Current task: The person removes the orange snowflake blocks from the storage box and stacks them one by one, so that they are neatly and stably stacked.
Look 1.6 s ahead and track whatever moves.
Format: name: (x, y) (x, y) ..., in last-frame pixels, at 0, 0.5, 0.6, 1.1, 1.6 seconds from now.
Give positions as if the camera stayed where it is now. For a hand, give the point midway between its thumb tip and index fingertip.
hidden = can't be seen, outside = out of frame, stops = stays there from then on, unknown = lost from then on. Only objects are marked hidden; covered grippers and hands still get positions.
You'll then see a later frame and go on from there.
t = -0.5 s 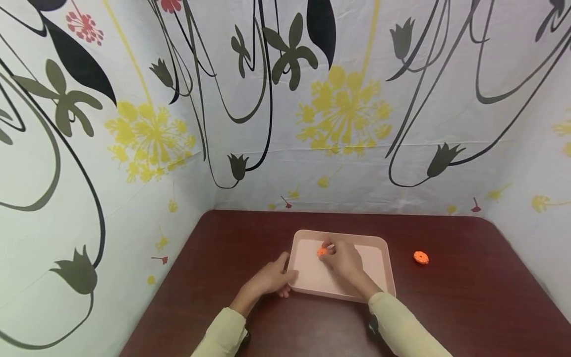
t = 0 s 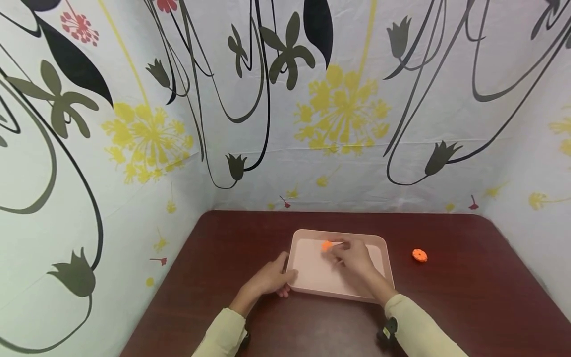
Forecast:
orange snowflake block: (327, 245) (356, 241) (362, 240) (400, 241) (420, 252)
right hand: (336, 245) (364, 240) (371, 240) (406, 240) (427, 249)

